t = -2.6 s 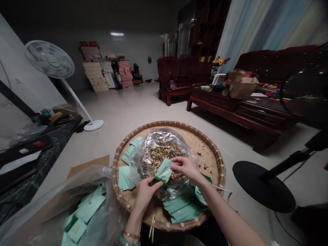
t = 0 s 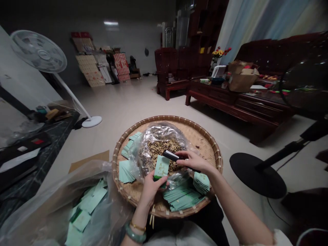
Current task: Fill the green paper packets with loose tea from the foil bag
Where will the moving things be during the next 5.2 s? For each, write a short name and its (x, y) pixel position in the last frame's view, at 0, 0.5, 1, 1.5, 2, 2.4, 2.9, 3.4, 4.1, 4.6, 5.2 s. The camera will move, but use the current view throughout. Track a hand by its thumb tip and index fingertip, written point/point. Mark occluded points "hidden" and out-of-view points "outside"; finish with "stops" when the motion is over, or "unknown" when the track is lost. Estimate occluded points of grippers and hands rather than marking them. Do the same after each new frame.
green paper packet: (161, 169) (164, 172) (164, 167) (164, 167) (164, 168) (163, 169) (163, 168) (159, 167) (166, 172) (98, 172) hidden
black handheld heat sealer: (175, 159) (171, 160) (172, 155) (174, 157) (175, 157) (174, 158) (173, 159) (174, 159) (184, 160) (176, 158) (183, 162)
left hand: (169, 176)/(165, 174) (171, 180)/(167, 177) (159, 173)/(159, 177) (158, 173)/(157, 177) (158, 173)/(157, 178) (158, 173)/(157, 178) (157, 173)/(156, 177) (152, 171)/(153, 173) (159, 175)/(158, 178) (119, 177)/(124, 173) (163, 180)/(164, 176)
right hand: (177, 162)/(173, 155) (172, 163)/(169, 160) (172, 159)/(170, 158) (174, 158)/(172, 160) (175, 159)/(173, 158) (174, 162)/(172, 160) (174, 161)/(172, 160) (176, 166)/(175, 158) (168, 156)/(171, 162) (182, 148)/(175, 154) (165, 192)/(165, 191)

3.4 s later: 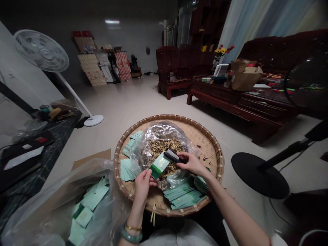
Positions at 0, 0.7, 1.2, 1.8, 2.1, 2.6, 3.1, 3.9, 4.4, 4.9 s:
green paper packet: (159, 165) (166, 171) (100, 170) hidden hidden hidden hidden hidden hidden hidden
green paper packet: hidden hidden hidden hidden hidden (172, 180) (166, 181) (165, 185) stops
black handheld heat sealer: (175, 158) (185, 159) (177, 157) (183, 162) stops
left hand: (153, 169)/(153, 172) (160, 173)/(159, 177) (120, 175)/(125, 171) (164, 178)/(164, 175) (162, 177)/(163, 174) (161, 176)/(161, 172) (164, 178)/(166, 181) (166, 180)/(167, 183) (165, 179)/(167, 180) (164, 179)/(165, 184)
right hand: (177, 164)/(176, 156) (169, 154)/(171, 161) (183, 147)/(176, 153) (166, 190)/(166, 190) (165, 191)/(165, 190) (169, 173)/(170, 176) (170, 172)/(164, 161) (170, 174)/(165, 164) (170, 174)/(164, 166) (169, 176)/(162, 166)

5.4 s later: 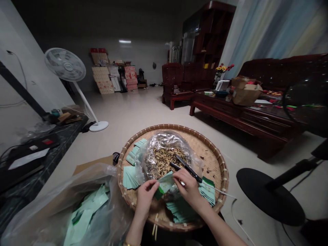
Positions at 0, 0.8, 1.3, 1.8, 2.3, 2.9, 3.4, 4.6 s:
green paper packet: (165, 184) (164, 181) (162, 182) (160, 185) (156, 181) (154, 180) (155, 179) (160, 172)
left hand: (160, 183)/(159, 182) (153, 181)/(152, 174) (161, 189)/(161, 172) (160, 190)/(162, 177) (156, 188)/(153, 176) (155, 186)/(152, 175) (156, 186)/(153, 174) (163, 175)/(159, 166)
right hand: (175, 178)/(171, 178) (170, 176)/(168, 183) (164, 176)/(161, 182) (163, 180)/(165, 188) (169, 186)/(166, 168) (166, 176)/(161, 172) (168, 167)/(168, 164) (173, 157)/(167, 154)

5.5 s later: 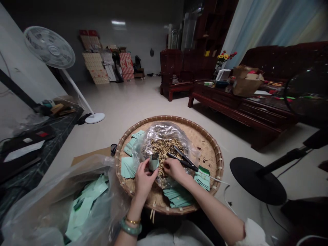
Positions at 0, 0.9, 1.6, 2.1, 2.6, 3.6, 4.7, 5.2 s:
green paper packet: (154, 163) (157, 163) (157, 165) (156, 164) (158, 163) (163, 166) (163, 175) (162, 172)
black handheld heat sealer: (184, 161) (184, 161) (184, 161) (184, 161) (184, 161) (184, 161) (184, 161) (177, 155)
left hand: (157, 168)/(150, 159) (158, 169)/(155, 158) (157, 172)/(156, 159) (157, 169)/(152, 159) (156, 171)/(152, 163) (161, 168)/(161, 167) (168, 174)/(167, 171) (166, 175)/(166, 172)
right hand: (166, 168)/(163, 169) (163, 156)/(160, 156) (161, 158)/(156, 156) (164, 153)/(161, 152) (166, 157)/(167, 161) (165, 160)/(166, 165) (163, 166)/(169, 171) (180, 161)/(180, 150)

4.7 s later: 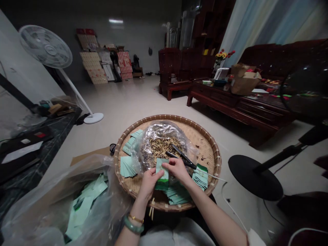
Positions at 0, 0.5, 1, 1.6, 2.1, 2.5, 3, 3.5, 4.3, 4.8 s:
green paper packet: (162, 174) (160, 171) (164, 174) (165, 174) (169, 174) (168, 177) (168, 179) (166, 179) (161, 172) (164, 173)
black handheld heat sealer: (183, 158) (175, 153) (174, 162) (172, 161) (174, 159) (173, 161) (173, 163) (172, 163) (179, 154) (186, 158)
left hand: (166, 172)/(166, 169) (165, 173)/(164, 170) (169, 175)/(168, 172) (163, 173)/(166, 175) (164, 173)/(164, 173) (166, 174)/(167, 176) (166, 173)/(165, 175) (164, 172)/(164, 175) (159, 170)/(159, 171) (161, 170)/(160, 171)
right hand: (161, 165)/(167, 169) (178, 160)/(178, 149) (176, 167)/(172, 159) (173, 164)/(170, 161) (175, 162)/(173, 160) (174, 164)/(171, 161) (174, 167)/(171, 163) (176, 167)/(172, 163) (179, 160)/(178, 153) unknown

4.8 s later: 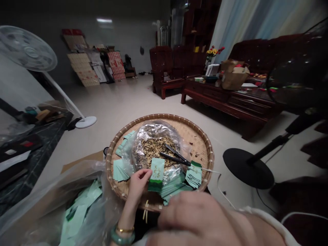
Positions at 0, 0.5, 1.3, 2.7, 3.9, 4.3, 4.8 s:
green paper packet: (156, 174) (156, 174) (140, 182) hidden hidden hidden hidden
green paper packet: hidden hidden hidden hidden (163, 171) (163, 172) (168, 165)
left hand: (153, 171)/(152, 172) (153, 172)/(152, 172) (136, 181)/(135, 179) (162, 187)/(162, 184) (157, 174)/(160, 174) (157, 176)/(162, 172) (156, 169)/(151, 160)

